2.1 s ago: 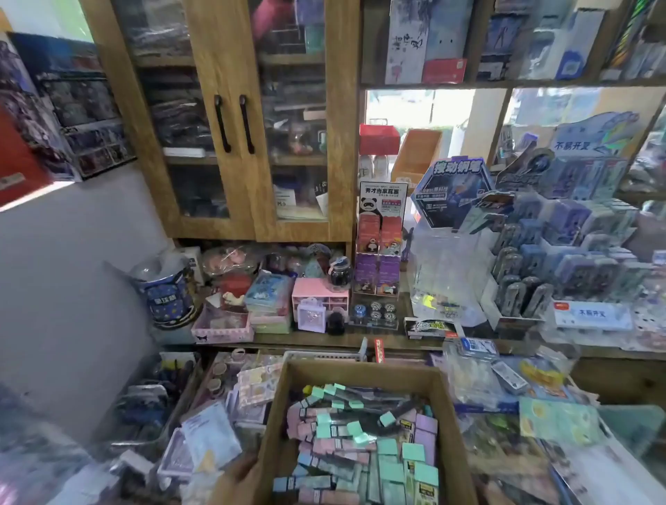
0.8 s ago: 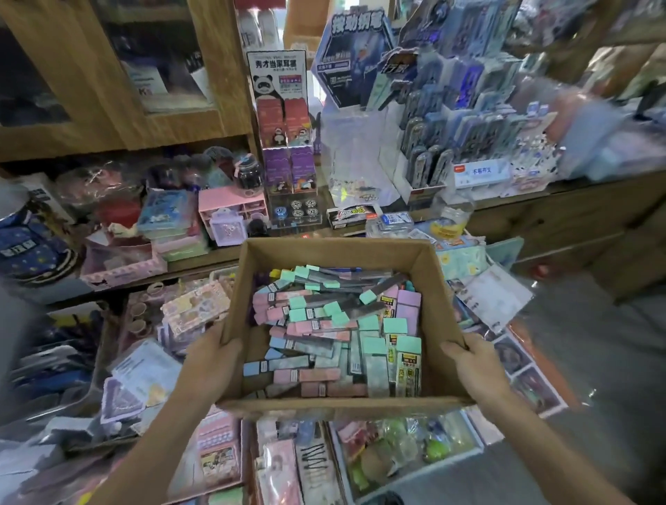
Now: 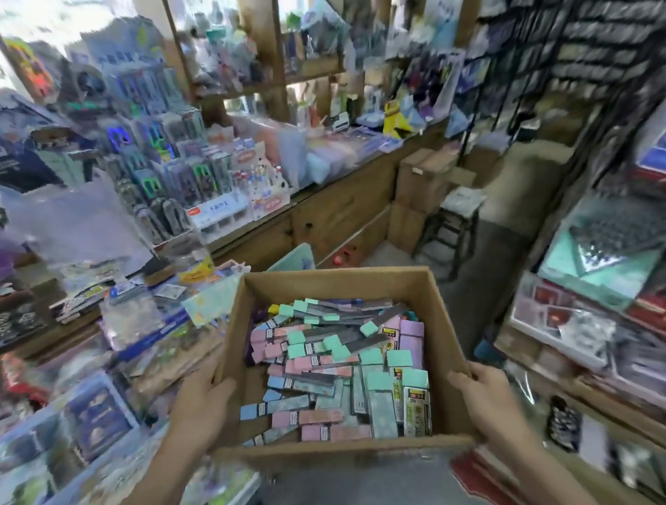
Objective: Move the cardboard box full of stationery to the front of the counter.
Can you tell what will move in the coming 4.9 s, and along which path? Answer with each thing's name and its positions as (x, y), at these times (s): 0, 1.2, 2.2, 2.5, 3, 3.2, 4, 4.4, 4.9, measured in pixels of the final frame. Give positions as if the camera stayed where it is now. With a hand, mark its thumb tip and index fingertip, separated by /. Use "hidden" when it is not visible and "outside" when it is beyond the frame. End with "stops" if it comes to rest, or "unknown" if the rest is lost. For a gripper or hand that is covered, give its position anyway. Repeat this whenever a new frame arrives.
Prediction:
cardboard box of stationery: (341, 362) (461, 185) (485, 132) (490, 124) (465, 123) (457, 124) (439, 147) stops
left hand: (231, 384)/(244, 383) (410, 176)/(420, 171) (450, 123)/(456, 119) (457, 122)/(462, 117) (442, 129)/(443, 124) (438, 130)/(438, 121) (430, 151)/(425, 150) (427, 157)/(422, 150) (409, 145)/(411, 141)
right hand: (446, 375)/(443, 386) (517, 200)/(514, 199) (527, 137)/(523, 138) (526, 125)/(524, 126) (490, 117)/(490, 119) (479, 117)/(480, 119) (457, 137)/(456, 139) (451, 139)/(449, 141) (433, 132)/(435, 136)

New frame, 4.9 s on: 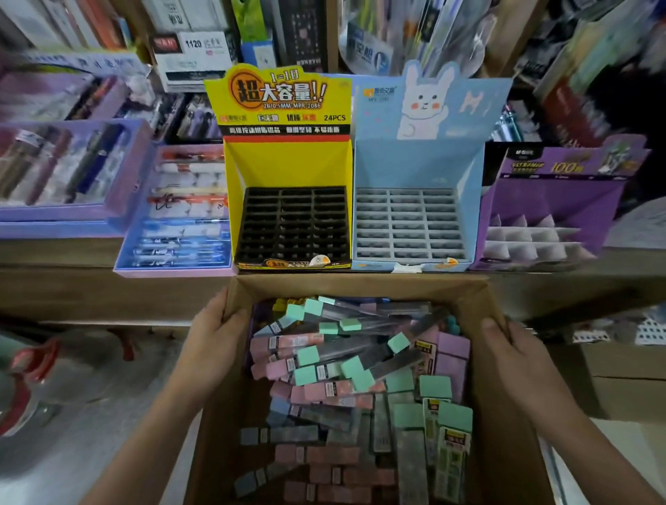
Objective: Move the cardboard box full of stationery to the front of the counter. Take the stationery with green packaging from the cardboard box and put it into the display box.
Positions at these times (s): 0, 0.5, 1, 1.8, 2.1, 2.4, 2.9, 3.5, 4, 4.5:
cardboard box of stationery: (364, 401) (360, 394) (361, 395) (357, 388) stops
green pencil lead case: hidden hidden hidden hidden hidden hidden hidden (405, 338) (403, 336) (394, 345)
green pencil lead case: hidden hidden hidden hidden hidden hidden (332, 306) (355, 301) (355, 297) (358, 293)
green pencil lead case: hidden hidden hidden hidden hidden hidden hidden (348, 319) (337, 310) (340, 306)
left hand: (244, 311)/(265, 300) (242, 309)/(259, 304) (240, 310)/(243, 326) (302, 319)/(302, 289) (298, 323)/(311, 299) (317, 323)/(321, 315) (334, 316)/(325, 307) (355, 324)/(336, 309) (356, 303)/(354, 305) (358, 291)/(357, 306)
right hand: (484, 319)/(473, 339) (481, 315)/(467, 330) (475, 317)/(467, 335) (361, 331)/(358, 304) (354, 319)/(340, 295) (346, 328)/(337, 299) (348, 321)/(344, 298) (377, 312)/(369, 312) (377, 306)/(367, 300) (375, 301)/(358, 292)

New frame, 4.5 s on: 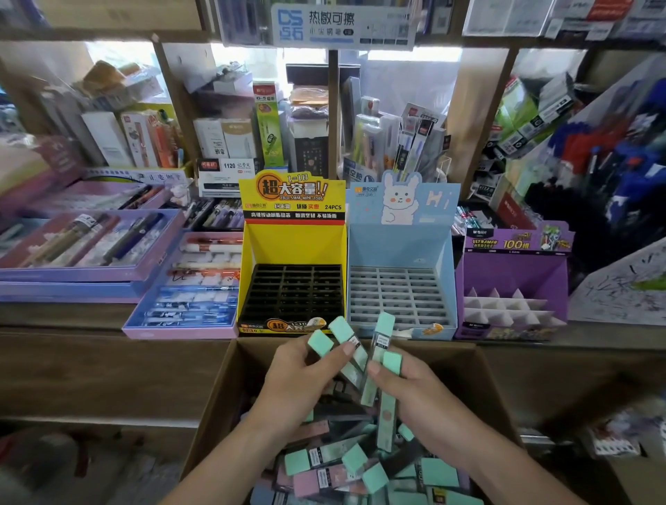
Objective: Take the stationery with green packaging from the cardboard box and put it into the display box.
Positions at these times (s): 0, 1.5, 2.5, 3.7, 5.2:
green pencil lead case: (388, 401) (387, 241) (362, 249) (356, 244) (356, 244)
green pencil lead case: (377, 357) (309, 315) (307, 313) (332, 306) (372, 245)
green pencil lead case: (352, 346) (284, 296) (283, 297) (289, 296) (294, 299)
green pencil lead case: (335, 359) (271, 314) (271, 315) (278, 312) (266, 312)
left hand: (352, 343)/(351, 359) (313, 313)/(320, 306) (311, 311)/(315, 302) (320, 307)/(327, 304) (298, 304)/(310, 295)
right hand: (368, 361)/(353, 354) (386, 244)/(384, 231) (366, 247)/(365, 247) (338, 294)/(338, 298) (378, 241)/(377, 241)

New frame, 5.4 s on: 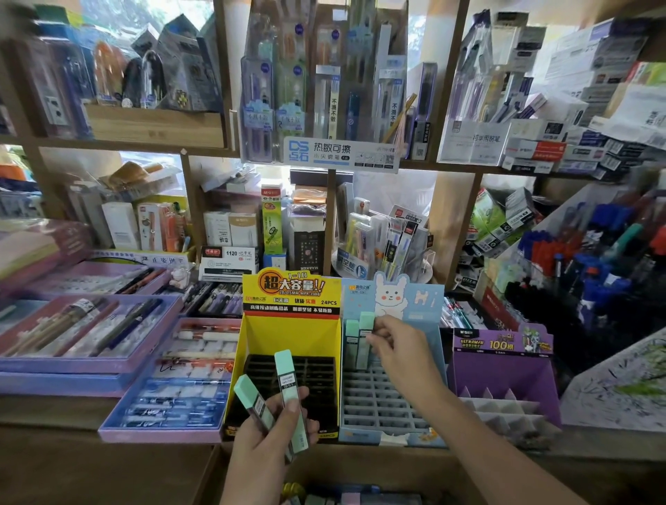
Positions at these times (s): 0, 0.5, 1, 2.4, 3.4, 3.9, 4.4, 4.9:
green pencil lead case: (291, 401) (292, 402) (305, 401) (361, 347) (351, 350) stops
green pencil lead case: (261, 414) (258, 415) (262, 415) (277, 406) (317, 414) (383, 367) (378, 344) (366, 347)
left hand: (295, 404)/(307, 396) (295, 408)/(304, 397) (307, 409)/(310, 401) (284, 393)/(300, 402) (321, 407)/(332, 410) (303, 471)/(307, 475) (274, 491)/(277, 492) (274, 487)/(275, 490)
right hand: (370, 335)/(367, 336) (368, 341)/(370, 348) (367, 346)/(365, 351) (365, 343)/(365, 347) (324, 385)/(320, 388) (389, 353)/(390, 356) (385, 335)/(385, 339) (373, 338)/(371, 346)

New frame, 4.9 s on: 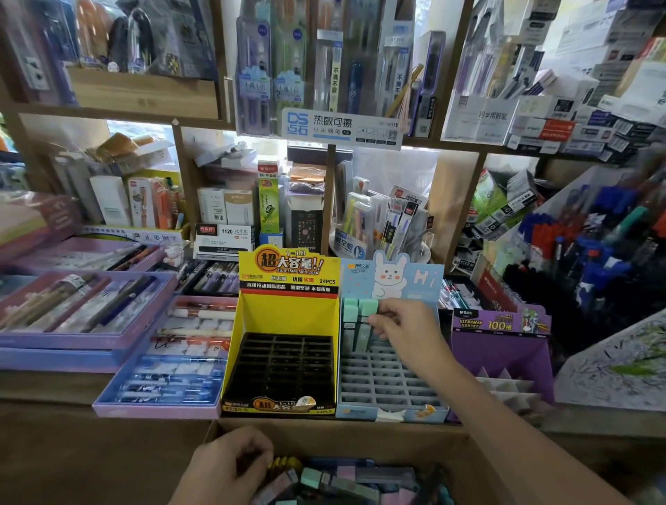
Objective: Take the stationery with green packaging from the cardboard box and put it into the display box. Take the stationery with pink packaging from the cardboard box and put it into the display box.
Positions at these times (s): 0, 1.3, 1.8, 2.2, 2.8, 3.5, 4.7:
green pencil lead case: hidden hidden hidden hidden hidden (353, 472) (375, 424)
blue pencil lead case: hidden hidden hidden hidden hidden (342, 477) (316, 436)
pink pencil lead case: hidden hidden hidden hidden hidden (310, 478) (297, 414)
green pencil lead case: hidden hidden hidden hidden hidden outside (303, 483)
left hand: (272, 460)/(273, 463) outside/(305, 469) outside/(300, 463) outside/(310, 489) outside/(333, 483) (325, 488)/(304, 455) (319, 424)/(331, 435)
right hand: (372, 318)/(370, 325) outside/(339, 460) outside/(327, 474) outside/(326, 476) outside/(318, 486) outside/(333, 471) (376, 419)/(363, 405)

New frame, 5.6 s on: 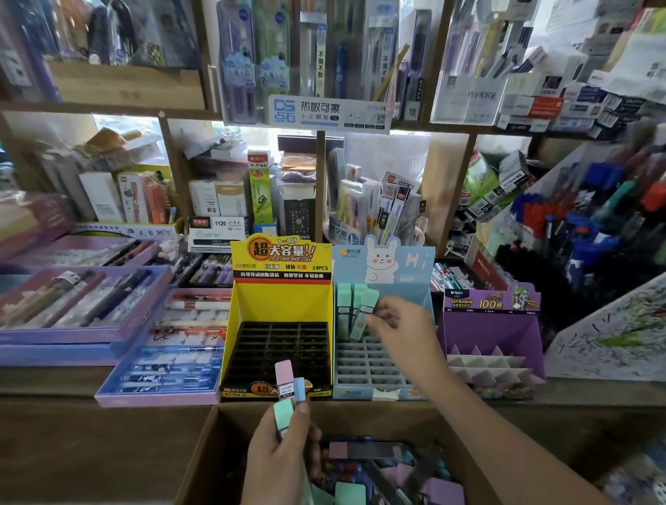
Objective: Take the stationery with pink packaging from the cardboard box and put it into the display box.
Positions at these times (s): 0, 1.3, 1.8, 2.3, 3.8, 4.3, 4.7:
green pencil lead case: (363, 314) (345, 321) stops
blue pencil lead case: (302, 406) (316, 414) (334, 412) (380, 357) (382, 330) (383, 306) (375, 309)
pink pencil lead case: (287, 389) (302, 390) (304, 392) (300, 393) (299, 393) hidden hidden
left hand: (304, 399)/(311, 393) (318, 406)/(325, 395) (318, 411)/(328, 410) (316, 408)/(327, 410) (315, 405)/(322, 410) unknown
right hand: (367, 317)/(366, 317) (338, 356)/(333, 359) (347, 374)/(346, 378) (394, 329)/(391, 320) (396, 311)/(393, 299) (394, 290)/(389, 279) (386, 294)/(380, 282)

